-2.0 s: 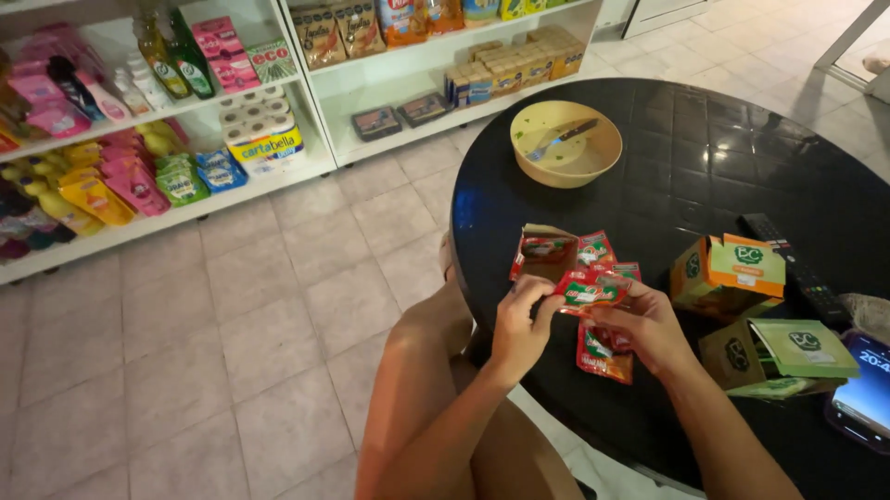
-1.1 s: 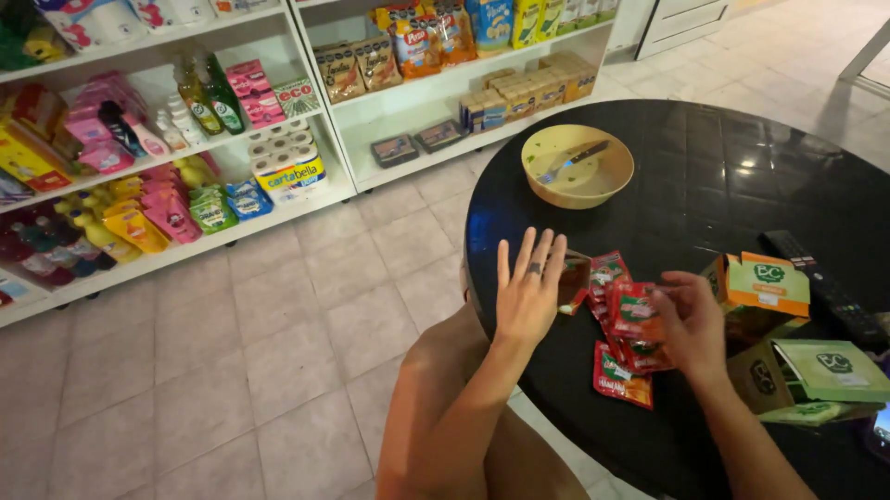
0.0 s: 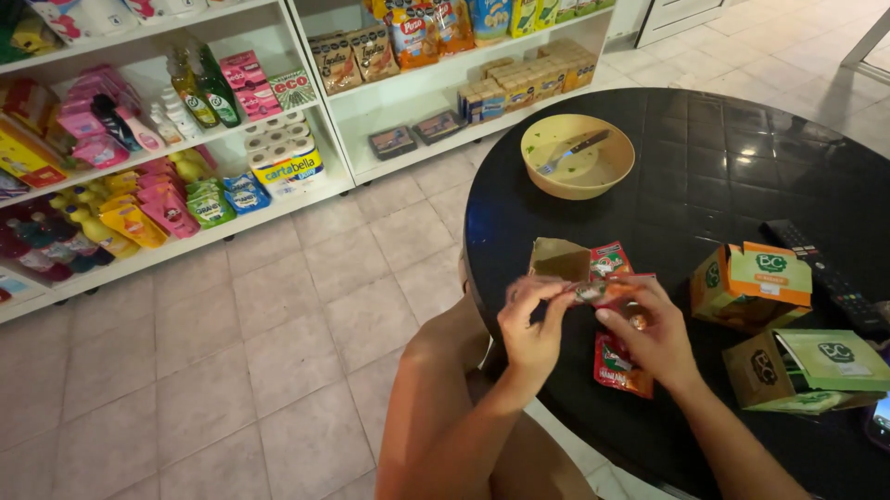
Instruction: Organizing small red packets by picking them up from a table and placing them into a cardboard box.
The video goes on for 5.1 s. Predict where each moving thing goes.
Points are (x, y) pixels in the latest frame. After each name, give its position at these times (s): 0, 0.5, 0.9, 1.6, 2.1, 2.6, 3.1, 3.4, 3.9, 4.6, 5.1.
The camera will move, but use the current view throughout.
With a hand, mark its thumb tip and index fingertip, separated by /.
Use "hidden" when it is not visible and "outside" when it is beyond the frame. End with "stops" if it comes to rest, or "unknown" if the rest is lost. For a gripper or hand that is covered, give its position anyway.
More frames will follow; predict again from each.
small open red cardboard box: (558, 261) (558, 261) (558, 261) (558, 261) (558, 261) (558, 261) (558, 261) (558, 261) (558, 261) (558, 261) (565, 290)
small red packet: (591, 292) (603, 310) (590, 318) (590, 318) (590, 319) (590, 319) (604, 301) (598, 312) (603, 315) (637, 292) (634, 300)
left hand: (573, 289)/(568, 285) (615, 333)/(601, 319) (607, 331)/(598, 315) (608, 335)/(598, 319) (609, 334)/(599, 319) (611, 334)/(600, 319) (603, 325)/(595, 320) (588, 312)/(591, 305) (605, 318)/(593, 322) (545, 272)/(561, 244) (557, 254)/(566, 248)
right hand: (596, 314)/(606, 296) (637, 294)/(637, 303) (615, 316)/(621, 323) (618, 313)/(624, 319) (617, 314)/(624, 320) (617, 315)/(624, 320) (635, 302)/(642, 289) (607, 325)/(616, 288) (614, 328)/(628, 324) (652, 298)/(662, 277) (644, 303)/(663, 273)

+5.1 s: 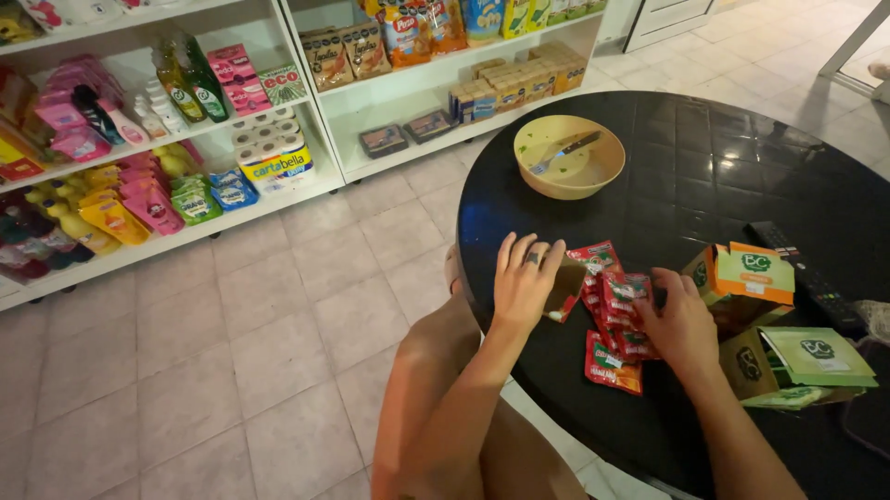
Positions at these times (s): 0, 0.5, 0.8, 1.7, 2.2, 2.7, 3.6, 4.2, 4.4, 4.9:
small open red cardboard box: (563, 287) (568, 287) (567, 290) (557, 297) (556, 299) (550, 302) (547, 305) (549, 300) (549, 293) (546, 293)
small red packet: (626, 299) (619, 294) (620, 295) (641, 295) (627, 291) (547, 265) (547, 282) stops
left hand: (551, 252)/(561, 247) (555, 251)/(562, 247) (545, 262)/(567, 239) (534, 298)/(530, 244) (538, 295)/(534, 251) (546, 300)/(533, 256) (543, 288)/(536, 274) (534, 290)/(530, 272) stops
right hand: (636, 302)/(655, 272) (608, 301)/(614, 281) (612, 310)/(627, 277) (624, 314)/(653, 254) (642, 294)/(672, 250) (560, 270)/(556, 239) (565, 270)/(565, 260) (632, 277)/(626, 250) (632, 329)/(616, 272) (632, 289)/(632, 280)

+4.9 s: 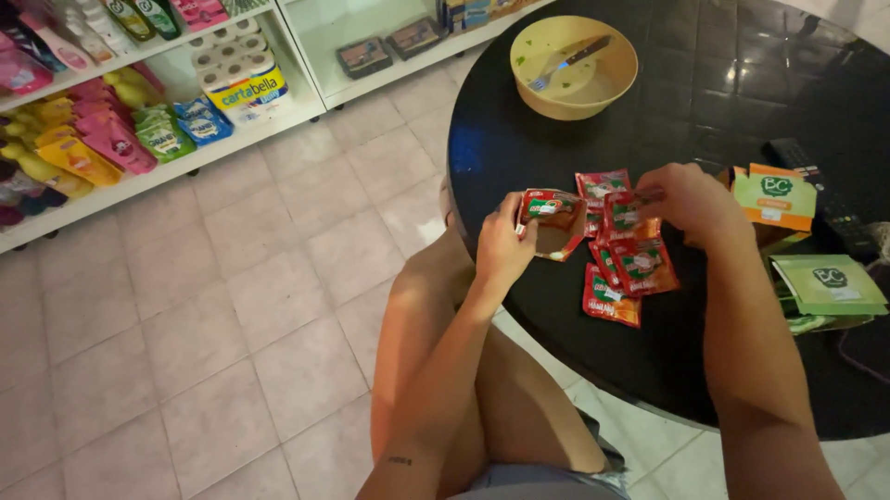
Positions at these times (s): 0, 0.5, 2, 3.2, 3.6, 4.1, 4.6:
small red packet: (631, 215) (581, 188) (551, 209) hidden hidden hidden hidden
small red packet: (602, 187) (602, 187) (629, 173) (549, 211) stops
small red packet: (645, 265) (645, 265) (645, 265) (645, 265) (645, 265) (662, 258) (604, 194)
right hand: (642, 217)/(642, 206) (600, 184)/(604, 175) (651, 168)/(644, 169) (564, 212)/(574, 200) (631, 285)/(624, 214) (648, 261)/(636, 224) (623, 196)/(627, 179)

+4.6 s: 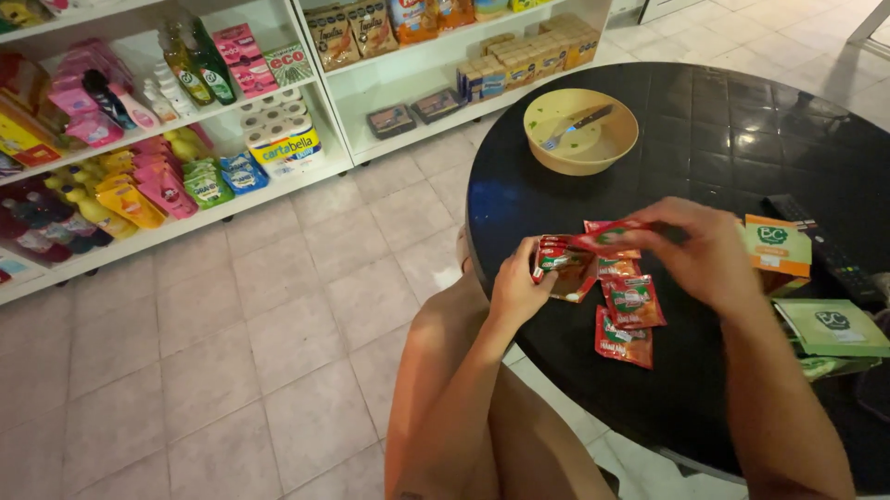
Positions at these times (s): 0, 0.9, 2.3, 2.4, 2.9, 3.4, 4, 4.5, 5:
small red packet: (606, 235) (556, 256) (560, 258) (560, 258) hidden hidden hidden hidden hidden
small red packet: (633, 301) hidden (634, 256) (628, 238) (560, 256) (553, 259) (552, 256) (560, 265) (560, 265)
small red packet: (615, 244) (615, 244) (615, 244) (615, 244) (615, 244) (615, 244) (615, 244) (605, 229) (604, 236)
right hand: (626, 240)/(629, 226) (561, 256)/(561, 248) (667, 261)/(664, 253) (651, 243)/(657, 239) (583, 240)/(582, 237) (568, 254)/(565, 254) (561, 270)/(565, 261) (600, 273)/(615, 235) (609, 253)/(617, 230)

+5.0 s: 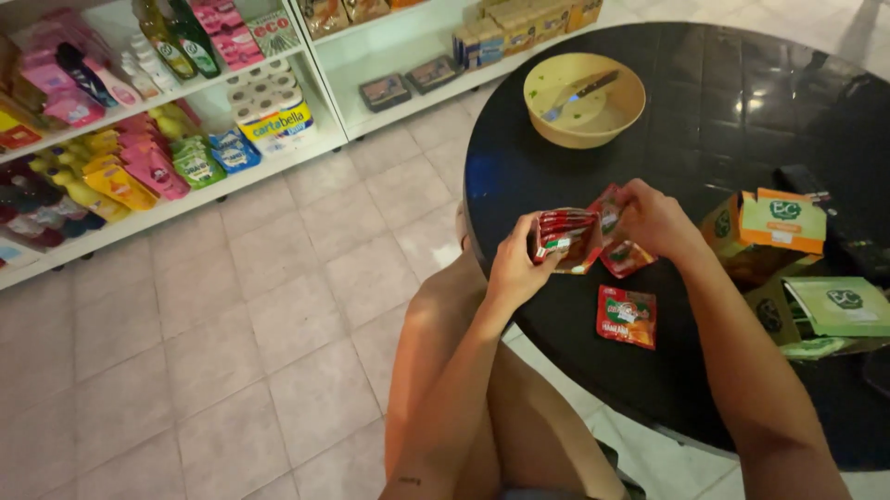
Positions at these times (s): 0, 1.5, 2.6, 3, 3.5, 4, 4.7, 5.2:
small red packet: (609, 214) (560, 239) (563, 246) (563, 246) hidden hidden hidden hidden
small red packet: (626, 317) (626, 317) (626, 317) (626, 310) (567, 238) (554, 248) (560, 253) (560, 253)
right hand: (613, 228)/(621, 204) (570, 244)/(583, 236) (633, 337)/(632, 255) (625, 321)/(628, 287) (587, 230)/(592, 221) (565, 248)/(577, 242) (622, 276)/(636, 224) (609, 256)/(614, 242)

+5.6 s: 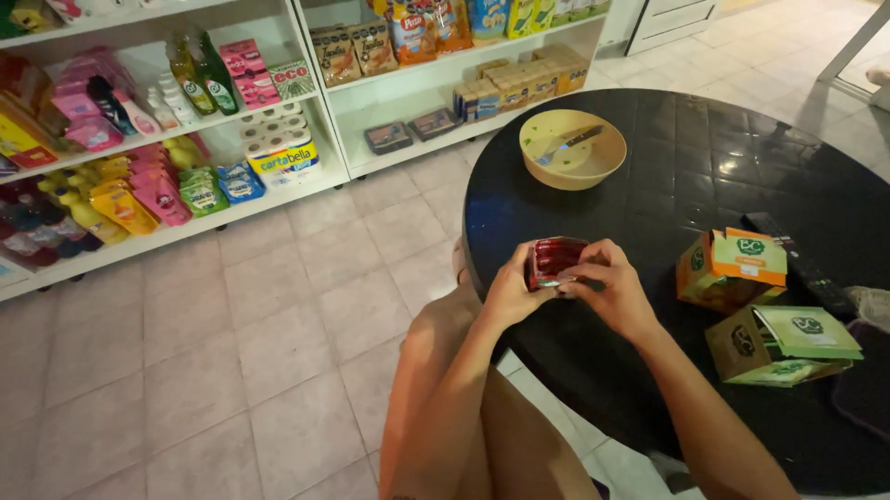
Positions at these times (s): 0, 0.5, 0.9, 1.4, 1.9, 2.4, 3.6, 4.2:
right hand: (564, 285)/(568, 274) (564, 278)/(566, 271) (565, 289)/(567, 278) (561, 294)/(578, 284) (548, 284)/(561, 278) (551, 285)/(569, 285) (578, 278)/(596, 280) (573, 285)/(589, 274)

